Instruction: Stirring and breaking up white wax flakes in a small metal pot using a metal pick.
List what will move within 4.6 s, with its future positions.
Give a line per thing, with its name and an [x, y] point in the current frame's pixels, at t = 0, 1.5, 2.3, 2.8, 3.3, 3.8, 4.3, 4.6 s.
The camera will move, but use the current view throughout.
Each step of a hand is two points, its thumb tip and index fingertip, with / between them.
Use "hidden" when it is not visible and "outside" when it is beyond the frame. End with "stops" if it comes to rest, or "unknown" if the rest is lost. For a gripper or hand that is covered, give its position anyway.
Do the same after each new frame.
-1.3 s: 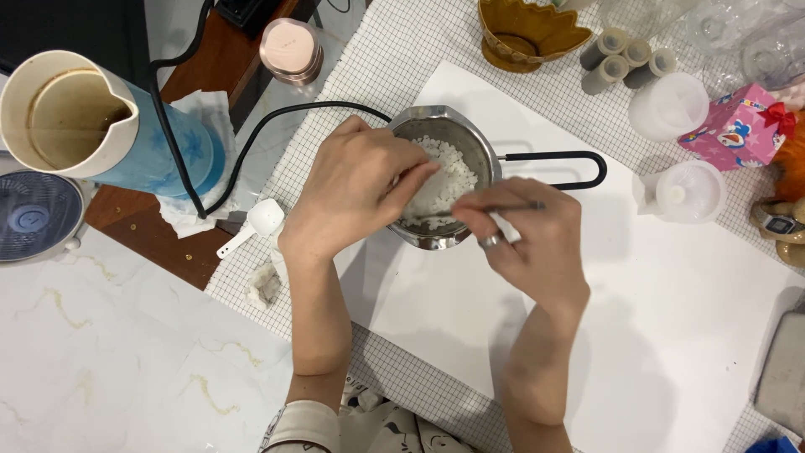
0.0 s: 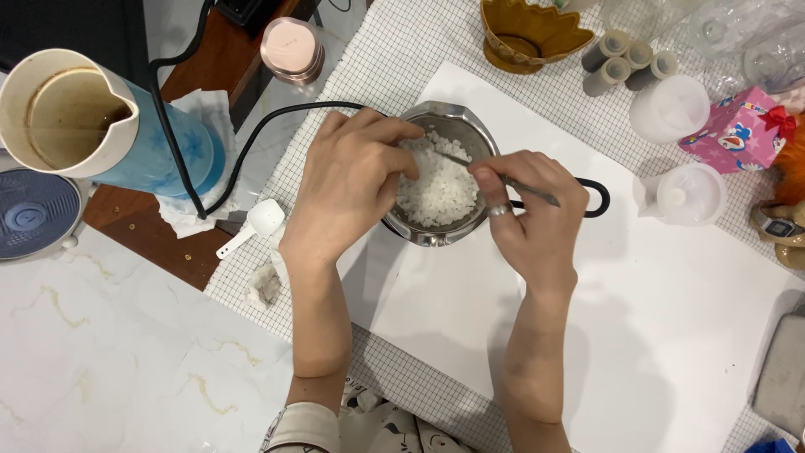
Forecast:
thin metal pick: [493, 175] [516, 169] [484, 197] [486, 198] [490, 177] [478, 171] [512, 180] [555, 200]
left hand: [389, 172]/[409, 184] [400, 114]/[411, 116] [396, 145]/[378, 109] [376, 164]/[347, 133] [389, 155]/[410, 144] [380, 174]/[400, 164] [407, 156]/[411, 159] [439, 152]/[429, 164]
right hand: [481, 163]/[477, 175] [514, 158]/[501, 166] [461, 188]/[461, 197] [466, 184]/[467, 200] [483, 168]/[476, 170] [468, 158]/[460, 168] [502, 167]/[492, 171] [561, 185]/[545, 191]

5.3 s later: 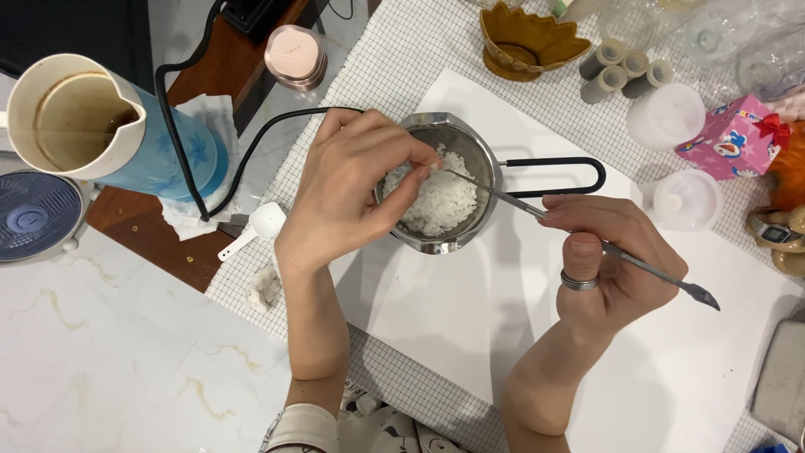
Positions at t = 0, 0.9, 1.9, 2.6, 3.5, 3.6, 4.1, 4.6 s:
thin metal pick: [563, 224] [571, 225] [526, 195] [475, 213] [493, 198] [456, 208] [530, 183] [518, 230]
left hand: [419, 167]/[435, 169] [403, 176]/[422, 183] [414, 157]/[414, 168] [437, 168]/[402, 186] [408, 154]/[411, 127] [406, 148]/[401, 119] [390, 160]/[381, 166] [395, 165]/[383, 138]
right hand: [582, 233]/[553, 221] [579, 218]/[553, 216] [513, 180]/[493, 179] [456, 210]/[457, 210] [494, 191]/[481, 195] [440, 203]/[437, 207] [512, 165]/[499, 171] [490, 224]/[485, 227]

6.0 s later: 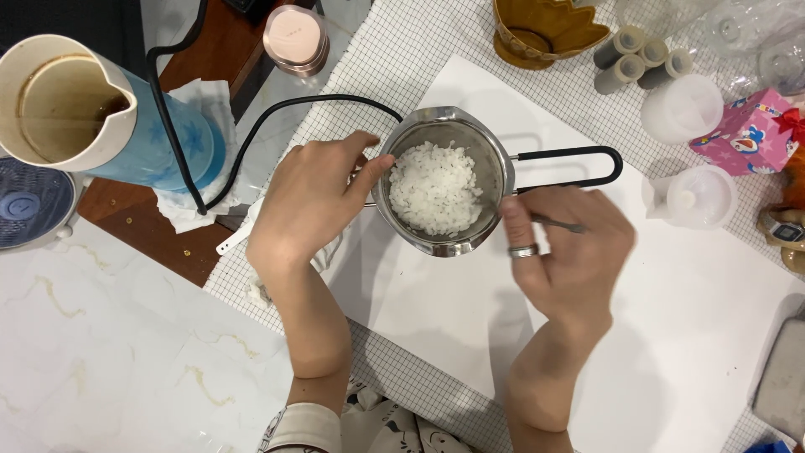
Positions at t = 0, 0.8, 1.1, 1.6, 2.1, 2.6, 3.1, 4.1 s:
thin metal pick: [528, 216] [541, 183] [499, 201] [500, 198] [498, 189] [498, 191] [501, 197] [502, 216]
left hand: [387, 156]/[372, 159] [381, 154]/[387, 138] [383, 154]/[385, 142] [379, 155]/[376, 173] [383, 154]/[376, 174] [381, 154]/[379, 172] [385, 163]/[393, 151] [379, 169]/[384, 170]
right hand: [513, 197]/[518, 216] [528, 169]/[509, 170] [487, 196]/[479, 202] [476, 193]/[477, 194] [481, 184]/[474, 188] [486, 184]/[477, 190] [482, 188]/[481, 196] [477, 199]/[478, 206]

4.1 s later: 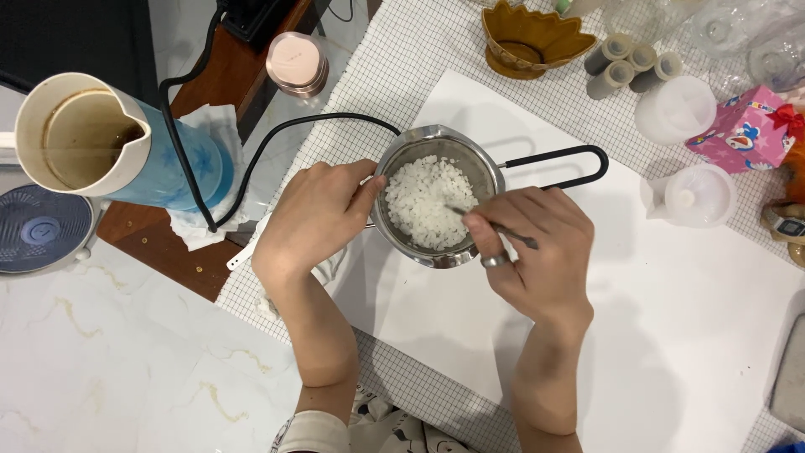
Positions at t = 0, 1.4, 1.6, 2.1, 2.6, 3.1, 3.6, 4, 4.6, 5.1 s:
thin metal pick: [492, 225] [492, 200] [486, 224] [484, 214] [500, 223] [533, 211] [482, 243] [491, 197] [482, 217] [501, 229]
left hand: [374, 184]/[380, 185] [367, 178]/[376, 166] [366, 177]/[377, 164] [377, 180]/[384, 167] [373, 182]/[379, 174] [371, 183]/[380, 166] stops
right hand: [467, 210]/[469, 217] [469, 191]/[464, 198] [458, 212]/[459, 222] [446, 212]/[452, 214] [476, 209]/[477, 221] [508, 190]/[507, 213] [450, 232]/[459, 244] [462, 186]/[459, 190] [449, 208]/[451, 221] [473, 221]/[469, 232]

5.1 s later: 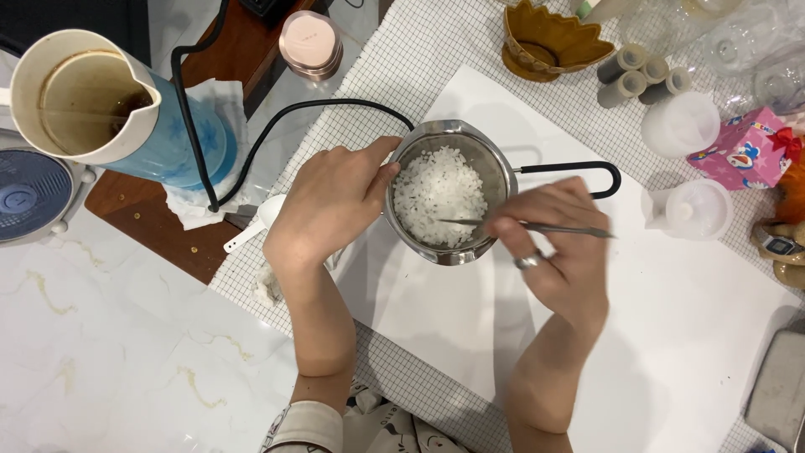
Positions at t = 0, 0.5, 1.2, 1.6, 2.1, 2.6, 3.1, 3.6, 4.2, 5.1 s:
thin metal pick: [523, 226] [523, 198] [491, 203] [491, 219] [514, 228] [537, 210] [530, 193] [493, 224] [509, 207] [517, 201]
left hand: [389, 169]/[399, 150] [390, 169]/[399, 150] [388, 171]/[393, 161] [389, 172]/[390, 178] [388, 171]/[390, 180] [385, 171]/[392, 157] [386, 170]/[391, 167] [386, 169]/[393, 160] [391, 149]/[376, 105] [399, 154]/[389, 105]
right hand: [496, 216]/[490, 227] [498, 184]/[491, 188] [460, 192]/[462, 194] [456, 211]/[462, 224] [483, 214]/[494, 233] [515, 198]/[511, 206] [500, 180]/[492, 183] [462, 218]/[467, 224] [492, 194]/[483, 198] [496, 176]/[494, 187]

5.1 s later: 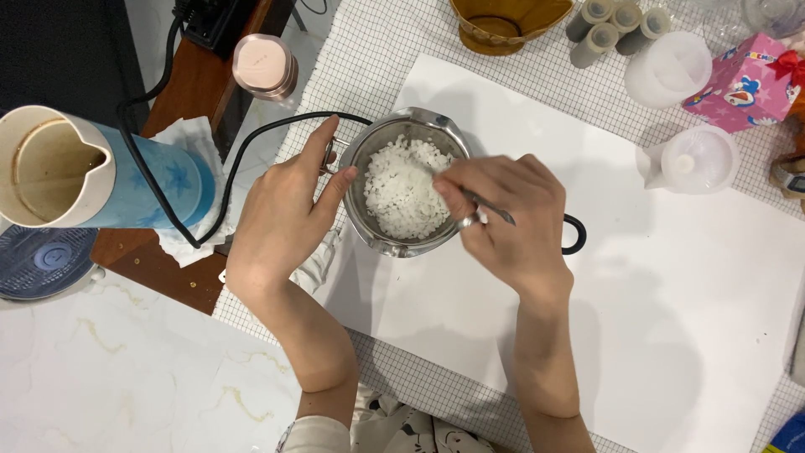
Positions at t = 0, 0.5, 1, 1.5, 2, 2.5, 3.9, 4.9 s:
thin metal pick: [472, 196] [453, 196] [475, 210] [498, 189] [477, 192] [475, 198] [491, 214] [445, 195]
left hand: [348, 167]/[335, 118] [349, 168]/[334, 121] [349, 171]/[332, 124] [350, 182]/[323, 202] [350, 187]/[346, 160] [350, 185]/[340, 147] [347, 184]/[342, 149] [344, 187]/[340, 150]
right hand: [444, 175]/[447, 185] [431, 186]/[428, 193] [447, 198]/[459, 219] [472, 165]/[472, 173] [445, 181]/[438, 182] [444, 191]/[445, 192] [462, 194]/[480, 222] [415, 193]/[414, 197]

